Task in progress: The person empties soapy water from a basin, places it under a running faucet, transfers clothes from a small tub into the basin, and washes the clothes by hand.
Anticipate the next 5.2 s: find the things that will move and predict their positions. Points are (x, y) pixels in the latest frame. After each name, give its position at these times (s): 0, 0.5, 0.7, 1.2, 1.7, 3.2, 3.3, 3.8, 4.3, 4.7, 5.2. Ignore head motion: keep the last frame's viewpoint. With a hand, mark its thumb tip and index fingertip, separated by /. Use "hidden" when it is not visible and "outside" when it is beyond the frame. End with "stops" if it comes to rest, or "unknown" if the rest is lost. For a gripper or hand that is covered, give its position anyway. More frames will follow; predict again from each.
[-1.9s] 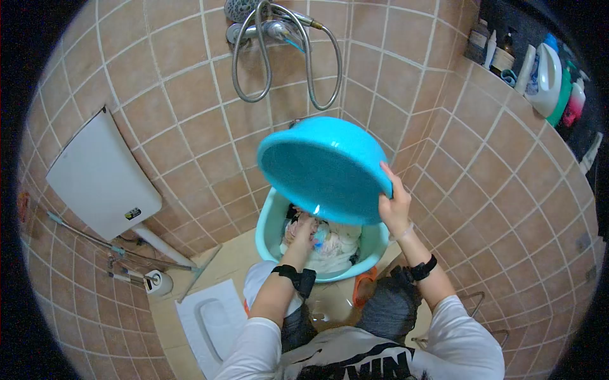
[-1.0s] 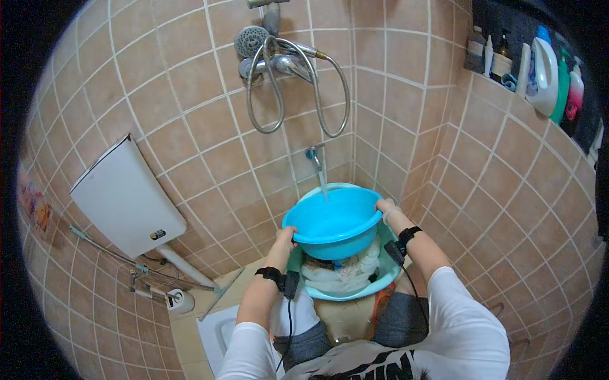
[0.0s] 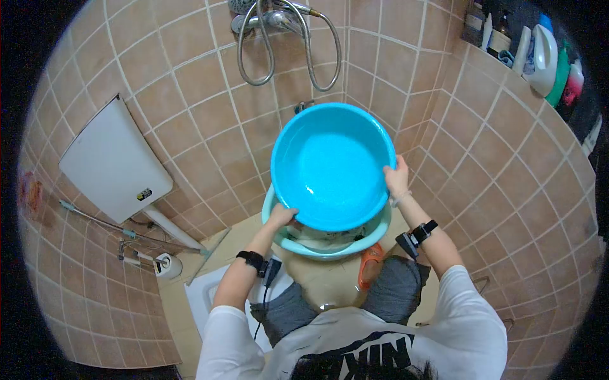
small bright blue plastic basin: (333, 168) (333, 147) (340, 152) (443, 198) (430, 264) (425, 254) stops
large mint green plastic tub: (326, 236) (327, 209) (330, 212) (342, 213) (323, 208) (309, 209) (312, 209) stops
left hand: (297, 206)/(292, 204) (362, 256)/(356, 241) (356, 247)/(358, 241) (333, 255)/(338, 249) (276, 255)/(282, 250) (263, 232)/(252, 223) (262, 226)/(251, 219) (306, 217)/(307, 194) (306, 196)/(308, 183) (308, 221)/(309, 212) (305, 235)/(305, 226)
right hand: (386, 165)/(388, 155) (388, 160)/(383, 151) (394, 165)/(393, 162) (477, 220)/(482, 199) (444, 283)/(443, 282) (368, 207)/(377, 203) (371, 211)/(381, 208) (333, 224)/(327, 194) (331, 222)/(333, 215) (333, 226)/(334, 217) (335, 211)/(338, 200)

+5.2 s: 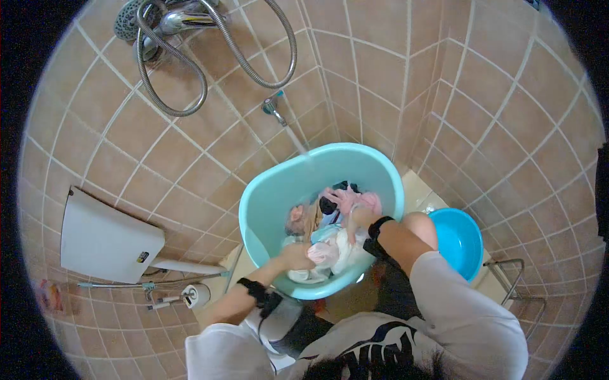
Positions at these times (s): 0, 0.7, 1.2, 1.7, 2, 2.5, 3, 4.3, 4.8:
small pink garment: (352, 200) (353, 193) (353, 193) (353, 193) (353, 193) (353, 193) (363, 200) (323, 236) (327, 234)
left hand: (312, 264)/(311, 249) (259, 243)/(250, 246) (247, 210)/(242, 222) (286, 210)/(282, 191) (314, 234)/(306, 209) (307, 195)/(307, 194) (308, 245)/(299, 237) (300, 236)/(291, 225) (306, 216)/(297, 209)
right hand: (343, 221)/(344, 204) (384, 176)/(391, 166) (392, 178)/(396, 178) (346, 186)/(358, 167) (323, 209)/(328, 187) (331, 209)/(334, 198) (359, 210)/(361, 203) (346, 198)/(347, 192) (330, 221)/(328, 218)

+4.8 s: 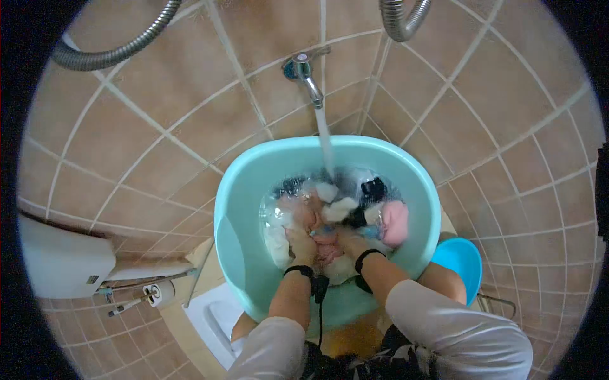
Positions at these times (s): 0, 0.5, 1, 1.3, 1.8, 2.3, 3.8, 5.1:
small pink garment: (326, 249) (318, 239) (328, 254) (330, 232) (333, 254) (312, 217) (349, 278) hidden
left hand: (307, 227)/(294, 215) (297, 237)/(293, 223) (299, 220)/(320, 214) (308, 217)/(322, 214) (321, 232)/(330, 231) (233, 232)/(234, 219) (213, 217)/(218, 209) (221, 214)/(225, 208)
right hand: (331, 231)/(327, 225) (328, 229)/(323, 228) (292, 270)/(302, 259) (326, 225)/(327, 232) (312, 224)/(316, 225) (319, 231)/(320, 213) (307, 231)/(318, 222) (325, 243)/(335, 231)

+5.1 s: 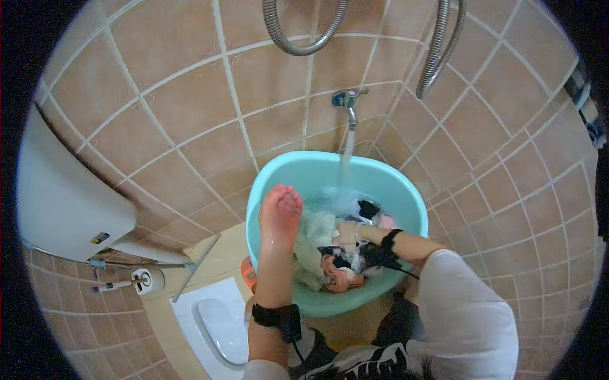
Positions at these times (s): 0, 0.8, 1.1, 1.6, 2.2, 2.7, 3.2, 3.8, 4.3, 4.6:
small light blue garment: hidden hidden hidden (326, 208) (394, 213) (367, 196) (305, 225) (288, 215) (303, 220) (285, 219)
small cream-white garment: hidden hidden hidden (321, 221) (356, 201) (359, 265) (353, 268) stops
left hand: (281, 187)/(282, 185) (266, 189)/(267, 184) (256, 186)/(258, 184) (298, 214)/(300, 215) (317, 201)/(326, 200) (354, 239)/(348, 243) (299, 220)/(290, 211) (280, 204)/(293, 203) (280, 222)/(287, 220) (283, 207)/(294, 204)
right hand: (335, 241)/(342, 233) (322, 215)/(319, 209) (306, 231)/(304, 224) (327, 190)/(328, 194) (416, 181)/(418, 175) (367, 174)/(376, 169) (299, 220)/(292, 213) (279, 212)/(280, 203) (295, 201)/(298, 204) (277, 218)/(281, 213)

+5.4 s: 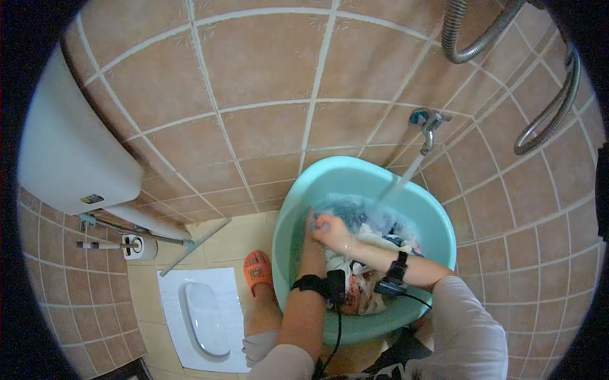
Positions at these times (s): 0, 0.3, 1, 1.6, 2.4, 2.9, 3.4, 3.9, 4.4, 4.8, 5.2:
small light blue garment: (322, 226) (329, 231) (325, 218) (364, 223) (403, 328) (424, 283) (386, 244) (470, 344) (461, 343) (453, 342) hidden
small cream-white garment: (369, 298) (369, 298) (369, 298) (369, 298) (369, 298) (369, 298) (369, 298) (383, 290) (430, 224) (337, 225) (337, 228)
left hand: (315, 207)/(319, 208) (311, 215)/(316, 219) (314, 212)/(329, 214) (352, 232)/(341, 217) (428, 321)/(423, 306) (457, 246)/(445, 265) (384, 209)/(392, 228) (377, 269)/(370, 262) (453, 202)/(444, 206) (334, 236)/(334, 231) (348, 234)/(336, 218)
right hand: (311, 228)/(318, 225) (330, 211)/(333, 213) (318, 206)/(322, 208) (384, 212)/(372, 202) (416, 330)/(403, 324) (410, 304)/(409, 300) (397, 267)/(398, 259) (471, 342)/(476, 335) (398, 248)/(392, 220) (347, 215)/(354, 204) (333, 221)/(333, 219)

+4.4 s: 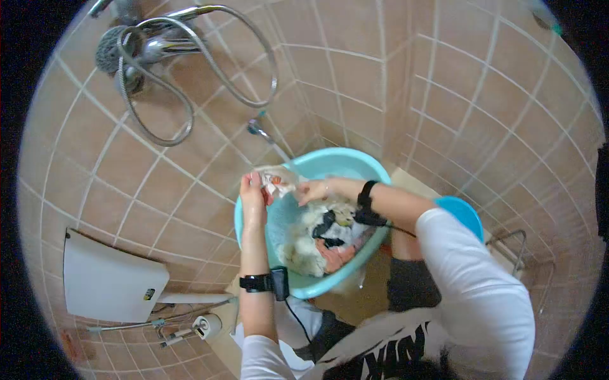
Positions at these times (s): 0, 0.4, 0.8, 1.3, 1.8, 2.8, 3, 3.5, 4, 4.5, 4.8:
small cream-white garment: (278, 183) (281, 219) (281, 221) (277, 224) (267, 225) (269, 229) (273, 233) (280, 225) (272, 231) (285, 220) (278, 215)
left hand: (256, 169)/(261, 173) (279, 227)/(280, 224) (276, 221)/(270, 217) (269, 218)/(276, 215) (263, 224)/(274, 217) (268, 231)/(278, 225) (269, 228)/(279, 222) (273, 223)/(271, 221) (263, 222)/(270, 218) (285, 225)/(277, 224) (280, 219)/(273, 215)
right hand: (300, 206)/(296, 192) (288, 208)/(288, 198) (283, 218)/(284, 217) (264, 214)/(269, 214) (260, 227)/(262, 223) (258, 236)/(260, 226) (263, 229)/(265, 226) (277, 218)/(278, 216) (261, 222)/(265, 222) (276, 211)/(280, 206) (270, 196)/(274, 194)

